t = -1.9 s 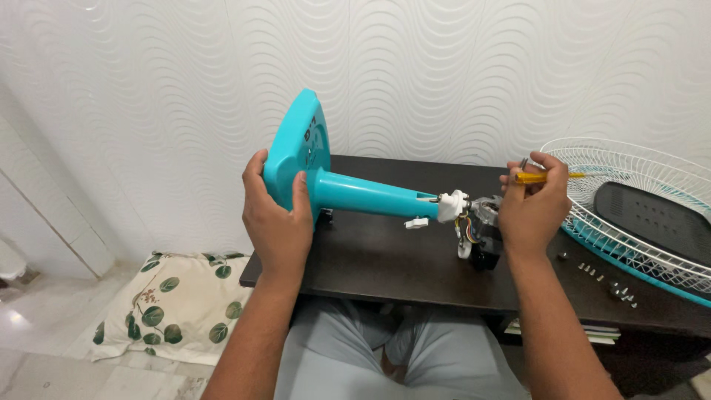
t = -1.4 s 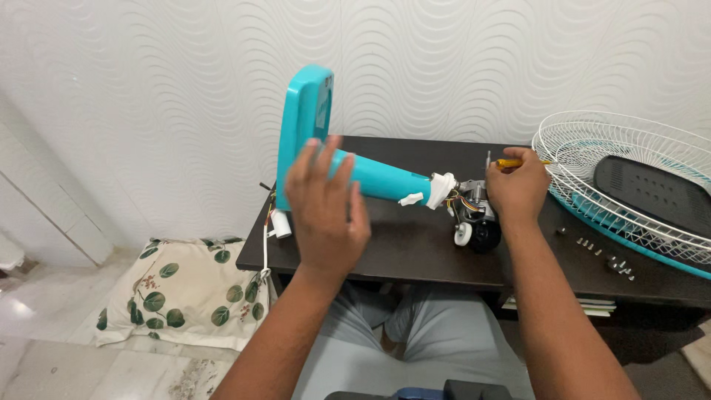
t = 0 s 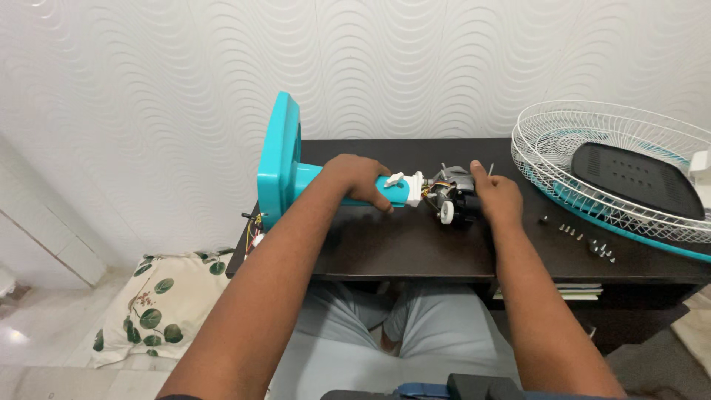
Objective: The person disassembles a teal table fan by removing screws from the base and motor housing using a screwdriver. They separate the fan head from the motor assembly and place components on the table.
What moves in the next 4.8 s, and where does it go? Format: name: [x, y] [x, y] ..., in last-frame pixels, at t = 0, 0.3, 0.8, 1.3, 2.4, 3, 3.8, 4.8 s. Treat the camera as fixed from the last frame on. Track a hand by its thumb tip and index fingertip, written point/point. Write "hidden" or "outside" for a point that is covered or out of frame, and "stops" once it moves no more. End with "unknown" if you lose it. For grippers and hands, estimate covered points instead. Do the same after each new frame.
white wing knob bolt: [393, 179] [391, 178] [395, 187] [403, 189] [398, 191] [403, 198] [400, 200] [399, 207]
right hand: [473, 158]/[479, 186] [479, 160]/[478, 191] [427, 179]/[434, 186] [388, 193]/[406, 197] [394, 200]/[400, 185] [402, 182]/[401, 219] [406, 206]/[407, 196] [404, 209]/[396, 201]

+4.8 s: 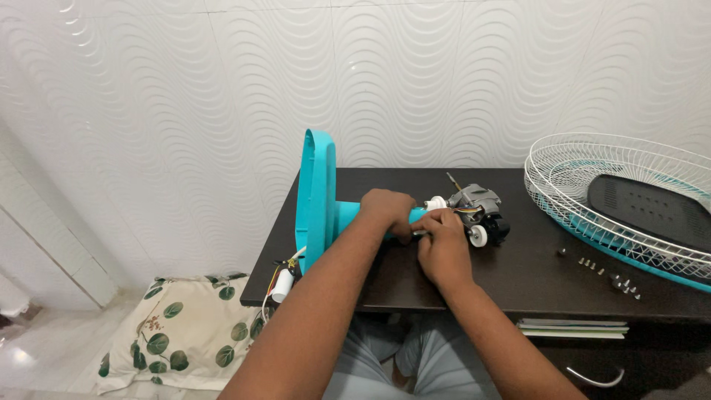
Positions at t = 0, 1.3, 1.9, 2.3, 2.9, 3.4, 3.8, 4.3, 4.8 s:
right hand: [423, 235]/[415, 227] [412, 221]/[426, 231] [419, 225]/[432, 235] [425, 223]/[432, 224] [416, 230]/[428, 233] [416, 228]/[425, 229] [416, 229]/[431, 236] [417, 234]/[425, 235] [420, 233]/[424, 225]

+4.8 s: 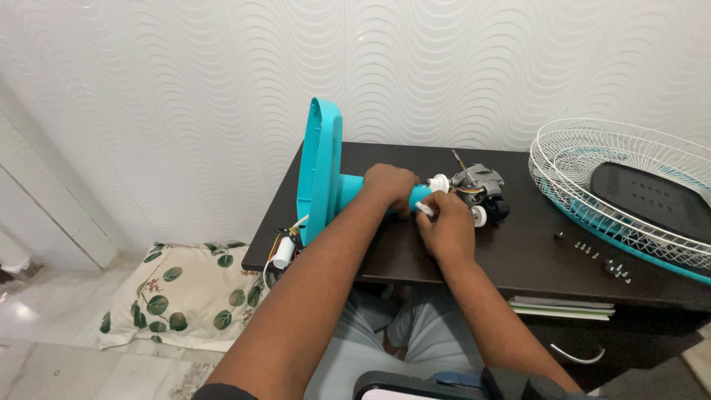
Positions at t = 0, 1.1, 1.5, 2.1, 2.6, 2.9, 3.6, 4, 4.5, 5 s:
teal fan stand with motor: [359, 190] [354, 190] [356, 192] [355, 190] [353, 190] [351, 187] [352, 163] [358, 174] [344, 188] [338, 182]
yellow-handled screwdriver: hidden hidden hidden hidden hidden [501, 220] [503, 174] [498, 163] [483, 165] [426, 197]
white wing knob bolt: [424, 208] [524, 221] [531, 221] [534, 217] [526, 206] stops
left hand: [401, 219]/[415, 188] [398, 221]/[410, 189] [399, 221]/[411, 189] [399, 221]/[413, 186] [418, 218]/[418, 183] [413, 214]/[416, 184] [408, 187]/[411, 159] [415, 192]/[409, 168] [400, 201]/[396, 183] [389, 202]/[393, 175]
right hand: [423, 212]/[427, 203] [522, 227]/[534, 230] [524, 228]/[537, 231] [496, 230]/[504, 232] [487, 248]/[495, 247] [484, 256]/[499, 242] [509, 182]/[508, 172] [514, 170]/[506, 167] [487, 158]/[491, 163] [420, 199]/[433, 199]

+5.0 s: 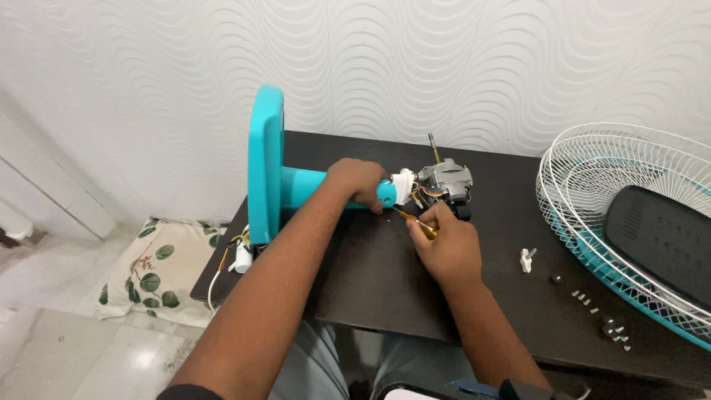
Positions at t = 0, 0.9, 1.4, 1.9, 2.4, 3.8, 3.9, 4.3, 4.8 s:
teal fan stand with motor: [317, 188] [318, 195] [313, 191] [324, 196] [329, 196] [336, 199] stops
yellow-handled screwdriver: [417, 221] [414, 225] [404, 233] [415, 233] [420, 234] [414, 234] [416, 231] [414, 239] [422, 237]
left hand: [376, 216]/[385, 180] [380, 221]/[374, 193] [375, 225]/[374, 194] [382, 229]/[381, 199] [385, 228]/[384, 200] [388, 227]/[388, 202] [388, 226]/[388, 201] stops
right hand: [410, 221]/[426, 221] [412, 222]/[411, 213] [405, 232]/[406, 227] [414, 227]/[416, 229] [416, 228]/[419, 228] [408, 236]/[415, 225] [416, 224]/[425, 228] [405, 239]/[417, 226] [418, 226]/[427, 233]

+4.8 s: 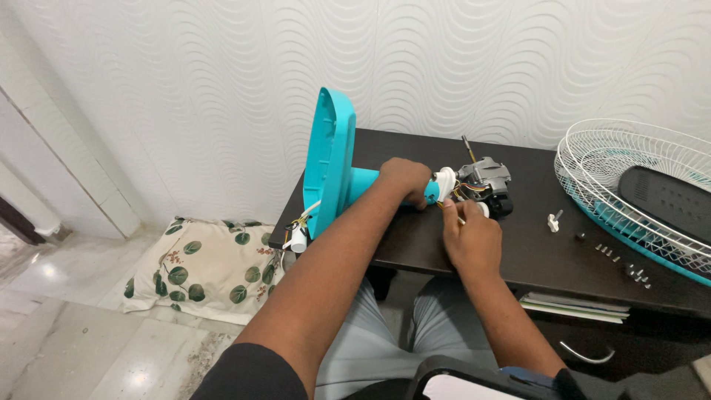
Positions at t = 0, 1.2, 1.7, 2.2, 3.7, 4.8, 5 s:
left hand: [417, 210]/[419, 189] [421, 198]/[429, 176] [426, 194]/[424, 189] [426, 194]/[421, 189] [422, 196]/[427, 183] stops

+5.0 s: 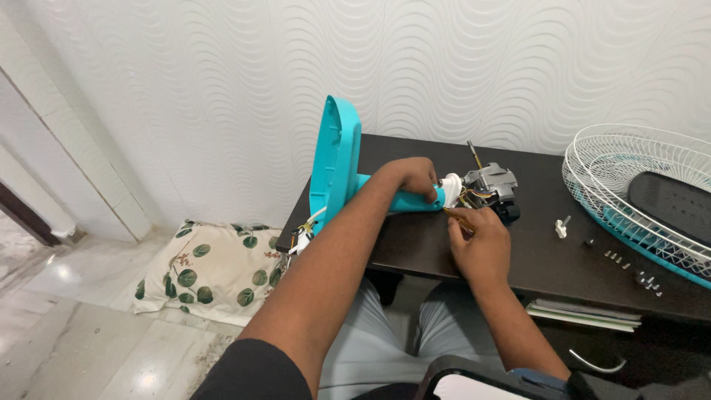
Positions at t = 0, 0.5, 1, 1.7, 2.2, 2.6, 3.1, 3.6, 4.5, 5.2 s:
yellow-handled screwdriver: [459, 219] [460, 217] [460, 219] [464, 212] [472, 209] [468, 197] [453, 190] [458, 200] [458, 206] [586, 238]
long metal screw: hidden hidden hidden hidden hidden [441, 203] [438, 207] [439, 212] [442, 213] [557, 239]
left hand: [428, 202]/[432, 192] [428, 201]/[432, 193] [427, 200]/[431, 193] [428, 202]/[425, 192] [433, 210]/[421, 190] [432, 209]/[423, 192] [432, 213]/[428, 204] [451, 192]/[427, 193] stops
right hand: [451, 220]/[453, 209] [452, 217]/[455, 207] [451, 217]/[461, 205] [464, 216]/[467, 207] [471, 208]/[470, 198] [459, 210]/[457, 200] [438, 215]/[446, 205] [444, 217]/[452, 214] [446, 218]/[452, 218] [553, 249]/[561, 252]

